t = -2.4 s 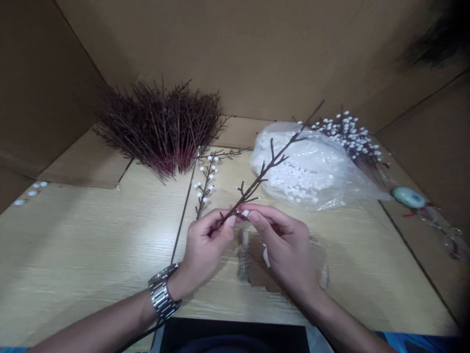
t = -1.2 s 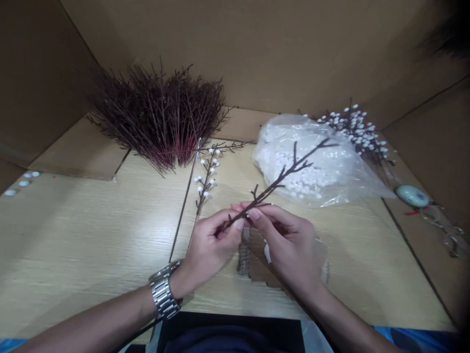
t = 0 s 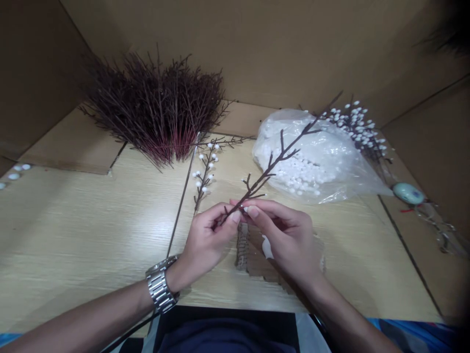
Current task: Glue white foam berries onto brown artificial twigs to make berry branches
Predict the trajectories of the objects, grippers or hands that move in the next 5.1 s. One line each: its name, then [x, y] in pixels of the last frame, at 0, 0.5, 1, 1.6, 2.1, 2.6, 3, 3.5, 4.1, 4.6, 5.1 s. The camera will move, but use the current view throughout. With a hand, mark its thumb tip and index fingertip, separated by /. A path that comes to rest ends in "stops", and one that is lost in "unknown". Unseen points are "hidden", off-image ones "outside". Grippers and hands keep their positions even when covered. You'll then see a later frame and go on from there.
brown branched twig: [262, 177] [263, 176] [264, 177] [263, 178] [261, 163] [257, 173] [272, 168] [253, 167] [294, 199] [303, 206] [300, 208]
white foam berry: [246, 209] [246, 208] [246, 208] [245, 209] [250, 209] [228, 218] [258, 208] [246, 201] [279, 218] [281, 212] [277, 215]
left hand: [242, 213]/[244, 222] [243, 213]/[245, 222] [243, 213]/[245, 222] [243, 212]/[246, 220] [247, 215]/[250, 231] [243, 239]/[208, 258] [253, 215]/[252, 229] [240, 207]/[242, 216] [258, 224]/[258, 229] [261, 221]/[250, 222] [264, 224]/[253, 232]
right hand: [247, 211]/[241, 205] [248, 211]/[243, 205] [248, 209]/[243, 205] [247, 210]/[242, 205] [306, 176]/[296, 173] [297, 173]/[286, 175] [295, 173]/[287, 174] [303, 170]/[291, 169] [396, 151]/[364, 165] [405, 155]/[379, 162] [388, 156]/[366, 157]

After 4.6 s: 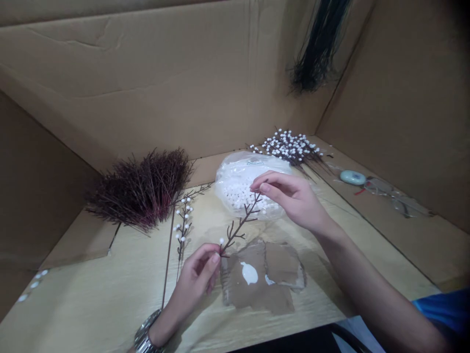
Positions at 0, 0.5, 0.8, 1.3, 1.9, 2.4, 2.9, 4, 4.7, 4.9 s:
brown branched twig: [236, 230] [235, 233] [230, 228] [212, 214] [213, 214] [213, 216] [215, 217] [228, 215] stops
white foam berry: [222, 241] [220, 244] [215, 241] [199, 236] [200, 236] [200, 235] [202, 235] [210, 238] stops
white foam berry: hidden hidden hidden [241, 202] [237, 214] hidden hidden [222, 233] [223, 232] [222, 235]
left hand: [219, 252]/[222, 255] [222, 254]/[222, 264] [219, 252]/[220, 259] [202, 248]/[206, 249] [205, 247]/[208, 249] [204, 247]/[208, 249] [207, 247]/[210, 249] [212, 252]/[217, 252] stops
right hand: [257, 186]/[252, 192] [255, 187]/[250, 189] [264, 177]/[258, 173] [247, 208]/[239, 197] [234, 219]/[234, 212] [234, 215]/[231, 217] [232, 219]/[227, 216] [221, 233]/[217, 234] [225, 233]/[219, 231] [224, 235]/[219, 232]

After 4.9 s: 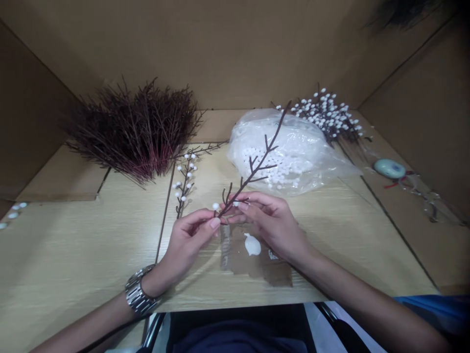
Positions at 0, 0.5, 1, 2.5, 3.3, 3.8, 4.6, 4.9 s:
brown branched twig: [244, 185] [246, 186] [246, 187] [245, 187] [229, 180] [231, 178] [238, 194] [237, 195]
white foam berry: [216, 207] [217, 207] [218, 208] [217, 206] [210, 199] [211, 200] [218, 206] [218, 206]
white foam berry: [236, 204] [236, 204] [235, 206] [233, 207] [226, 197] [226, 197] [233, 205] [232, 207]
left hand: [218, 220]/[220, 221] [220, 221]/[221, 220] [220, 220]/[222, 218] [220, 219]/[221, 218] [216, 211]/[219, 214] [216, 212]/[220, 214] [222, 219]/[227, 220] [221, 220]/[226, 221]
right hand: [239, 204]/[232, 200] [238, 207]/[233, 200] [237, 208]/[233, 202] [233, 209]/[229, 205] [258, 184]/[262, 212] [275, 168]/[268, 167] [264, 170]/[266, 165] [265, 165]/[268, 169]

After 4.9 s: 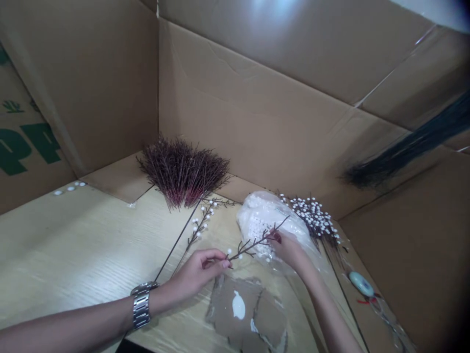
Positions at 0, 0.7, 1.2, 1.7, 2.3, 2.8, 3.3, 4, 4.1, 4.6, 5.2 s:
brown branched twig: [247, 248] [252, 252] [265, 273] [257, 260] [248, 239] [249, 242] [250, 244] [249, 244] [250, 248] [262, 255] [272, 256]
white foam berry: [229, 251] [231, 256] [245, 272] [239, 268] [231, 250] [232, 254] [232, 256] [232, 256] [233, 258] [245, 264] hidden
white foam berry: [240, 257] [241, 262] [252, 286] [242, 280] [233, 262] [234, 264] [234, 266] [233, 266] [234, 269] [247, 273] [256, 279]
white foam berry: hidden [306, 240] [329, 261] [312, 252] [300, 247] [258, 255] [254, 257] [284, 248] [296, 245] [303, 243] [309, 248]
left hand: [230, 263]/[230, 267] [232, 265]/[231, 271] [239, 279]/[228, 293] [226, 267]/[223, 296] [230, 259]/[227, 270] [230, 261]/[228, 275] [229, 262]/[226, 277] [229, 262]/[227, 277] [230, 264]/[228, 279] [236, 275]/[234, 264] [253, 261]/[250, 262]
right hand: [266, 234]/[267, 239] [305, 235]/[297, 252] [325, 262]/[315, 260] [311, 252]/[301, 249] [298, 247]/[292, 237] [258, 257]/[255, 253] [253, 262]/[251, 253] [285, 249]/[284, 245] [296, 247]/[294, 242] [302, 246]/[301, 240] [308, 248]/[306, 244]

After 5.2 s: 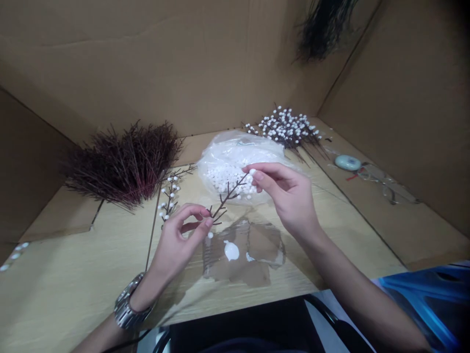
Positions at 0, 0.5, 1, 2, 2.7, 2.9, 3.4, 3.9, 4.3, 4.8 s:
brown branched twig: [222, 203] [221, 204] [209, 198] [221, 215] [223, 215] [223, 214] [218, 206] [214, 206] stops
white foam berry: hidden hidden hidden [202, 237] [204, 237] [204, 239] [196, 231] stops
white foam berry: [210, 235] [208, 237] [200, 235] [211, 252] [213, 252] [214, 252] hidden hidden hidden hidden
white foam berry: [253, 172] [250, 174] [224, 210] [248, 181] [249, 180] [249, 180] [233, 207] [214, 221] [213, 222] [211, 224]
left hand: [211, 217]/[211, 218] [211, 219]/[211, 224] [201, 214]/[204, 220] [216, 232]/[216, 231] [221, 237]/[219, 236] [222, 237]/[220, 237] [212, 225]/[212, 226] [207, 225]/[209, 221] [207, 225]/[210, 223] [206, 225]/[209, 225]
right hand: [252, 172]/[248, 170] [250, 174]/[246, 171] [227, 213]/[219, 207] [248, 183]/[242, 178] [250, 182]/[244, 177] [248, 183]/[243, 177] [235, 212]/[228, 206] [216, 223]/[209, 219] [216, 225]/[208, 222] [217, 229]/[204, 223]

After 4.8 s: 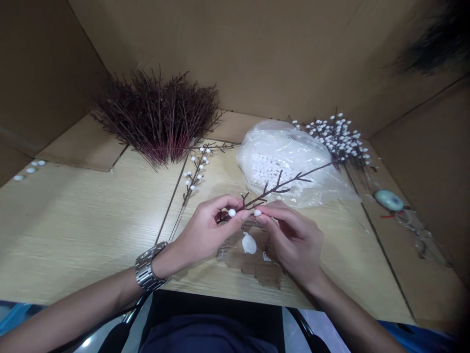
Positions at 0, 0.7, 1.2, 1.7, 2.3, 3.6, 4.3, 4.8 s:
brown branched twig: [261, 196] [261, 196] [261, 196] [259, 193] [259, 194] [266, 198] [264, 210] [259, 214]
white foam berry: [232, 213] [231, 212] [232, 212] [230, 212] [230, 213] [233, 221] [248, 221] [245, 222]
white foam berry: hidden hidden hidden hidden hidden [243, 238] [256, 236] [252, 238]
white foam berry: [257, 213] [257, 215] [255, 215] [254, 212] [254, 215] [261, 223] [272, 222] [269, 223]
left hand: [247, 212]/[248, 212] [247, 212]/[246, 213] [247, 213]/[246, 214] [247, 211]/[245, 210] [250, 214]/[245, 219] [253, 218]/[246, 225] [230, 189]/[229, 196] [220, 187]/[212, 223]
right hand: [258, 220]/[255, 211] [258, 223]/[256, 213] [257, 222]/[255, 212] [263, 221]/[262, 206] [266, 175]/[268, 170] [326, 162]/[312, 165] [321, 158]/[312, 165] [314, 160]/[310, 167]

